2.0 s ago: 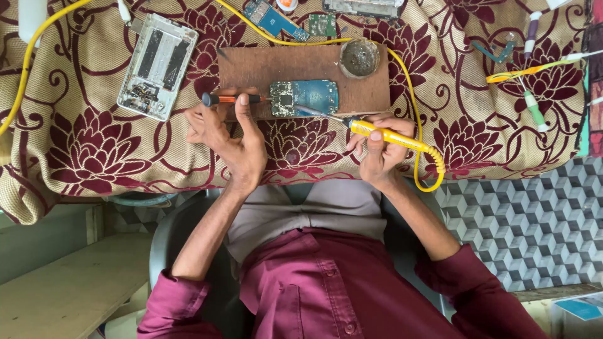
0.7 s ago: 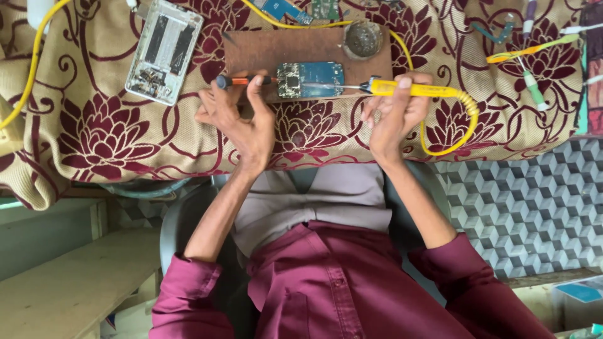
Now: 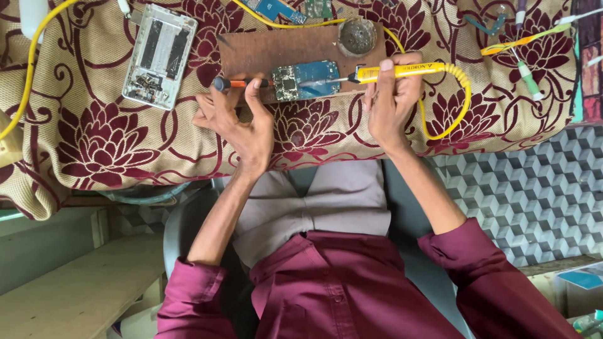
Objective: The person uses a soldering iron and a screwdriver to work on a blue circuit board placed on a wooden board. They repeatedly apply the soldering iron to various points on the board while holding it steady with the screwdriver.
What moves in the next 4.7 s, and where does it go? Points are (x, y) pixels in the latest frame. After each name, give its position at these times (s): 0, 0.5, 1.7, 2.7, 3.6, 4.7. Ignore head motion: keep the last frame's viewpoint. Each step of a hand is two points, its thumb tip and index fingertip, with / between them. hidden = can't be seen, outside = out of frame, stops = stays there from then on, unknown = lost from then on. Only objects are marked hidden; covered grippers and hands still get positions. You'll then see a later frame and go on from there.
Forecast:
yellow soldering iron: (381, 73) (377, 65) (363, 31) (372, 59) (372, 85) (422, 85)
left hand: (256, 82)/(251, 77) (254, 82)/(251, 78) (250, 83)/(247, 82) (247, 87)/(235, 78) (249, 87)/(244, 83) (241, 83)/(239, 81)
right hand: (387, 63)/(386, 71) (383, 52)/(383, 60) (358, 21)/(360, 31) (370, 47)/(373, 60) (373, 76)/(369, 86) (453, 76)/(427, 80)

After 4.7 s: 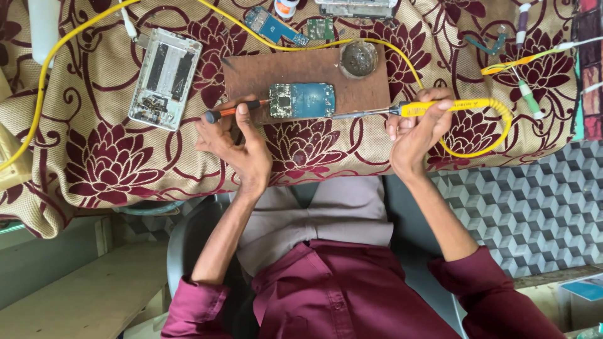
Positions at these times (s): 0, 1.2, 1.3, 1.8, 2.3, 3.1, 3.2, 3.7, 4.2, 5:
yellow soldering iron: (422, 108) (413, 118) (409, 119) (409, 119) (410, 124) (411, 121) (412, 120) (413, 119) (411, 119) (404, 123)
left hand: (243, 106)/(242, 104) (238, 110)/(230, 108) (236, 112)/(223, 109) (236, 111)/(228, 108) (237, 109)/(233, 107) (237, 105)/(237, 103) (237, 105)/(233, 106) (239, 104)/(235, 104) (241, 103)/(235, 99) (241, 104)/(242, 98)
right hand: (452, 101)/(426, 102) (424, 119)/(418, 114) (420, 118)/(415, 112) (418, 117)/(411, 114) (417, 120)/(413, 119) (419, 119)/(417, 117) (422, 116)/(420, 114) (427, 118)/(423, 113) (420, 116)/(420, 112) (408, 125)/(409, 115)

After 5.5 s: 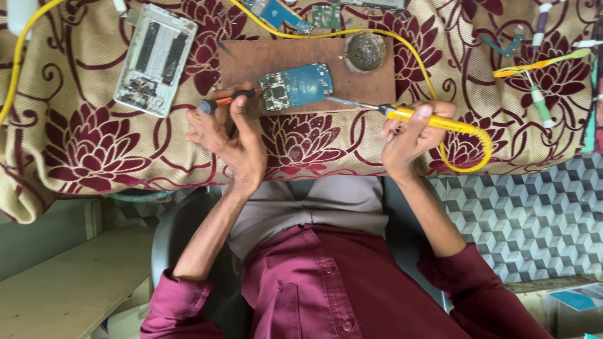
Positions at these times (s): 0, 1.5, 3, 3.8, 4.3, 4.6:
yellow soldering iron: (411, 116) (406, 125) (493, 85) (435, 91) (435, 91) (439, 77)
orange and black screwdriver: (229, 99) (232, 103) (220, 88) stops
left hand: (239, 98)/(243, 92) (239, 104)/(246, 98) (222, 88)/(217, 75) (224, 88)/(216, 79) (225, 87)/(219, 77) (228, 88)/(224, 77)
right hand: (425, 108)/(419, 112) (412, 123)/(415, 118) (521, 78)/(502, 67) (442, 88)/(441, 84) (440, 88)/(444, 86) (445, 74)/(445, 72)

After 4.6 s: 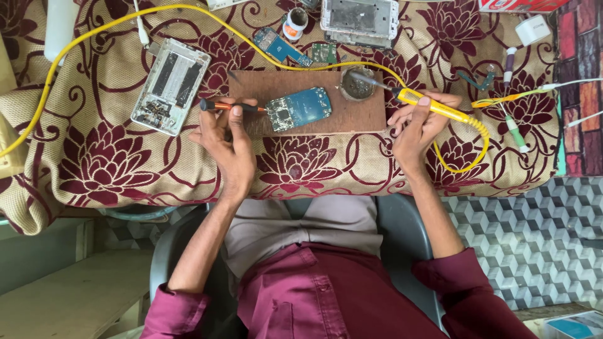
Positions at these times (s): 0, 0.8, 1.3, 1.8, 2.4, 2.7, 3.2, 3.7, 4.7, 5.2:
yellow soldering iron: (420, 101) (426, 107) (425, 114) (426, 112) (418, 121) (410, 130) (410, 132) (404, 132) stops
left hand: (236, 107)/(232, 99) (240, 107)/(236, 100) (238, 105)/(235, 97) (237, 104)/(232, 97) (235, 107)/(230, 98) (234, 102)/(233, 95) (233, 98)/(230, 89) (234, 98)/(232, 87) (235, 99)/(226, 85) (238, 100)/(227, 84)
right hand: (425, 98)/(425, 97) (433, 101)/(434, 105) (431, 110)/(434, 109) (432, 108)/(432, 107) (434, 120)/(415, 111) (418, 128)/(407, 122) (420, 137)/(412, 125) (416, 135)/(405, 125) (416, 143)/(408, 136) (419, 137)/(409, 130)

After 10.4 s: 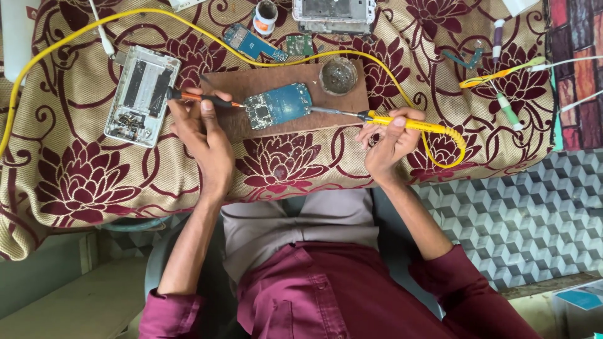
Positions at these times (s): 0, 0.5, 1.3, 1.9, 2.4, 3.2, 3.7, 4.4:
yellow soldering iron: (390, 121) (386, 117) (388, 126) (383, 135) (381, 139) (384, 136) (371, 150) (336, 180)
left hand: (204, 99)/(199, 92) (209, 100)/(198, 88) (209, 101)/(193, 84) (203, 97)/(194, 86) (203, 100)/(182, 82) (204, 100)/(191, 83) stops
right hand: (401, 121)/(391, 115) (402, 116)/(389, 112) (397, 126)/(392, 120) (392, 136)/(390, 127) (389, 142)/(388, 133) (394, 139)/(390, 127) (370, 152)/(378, 142) (327, 180)/(338, 180)

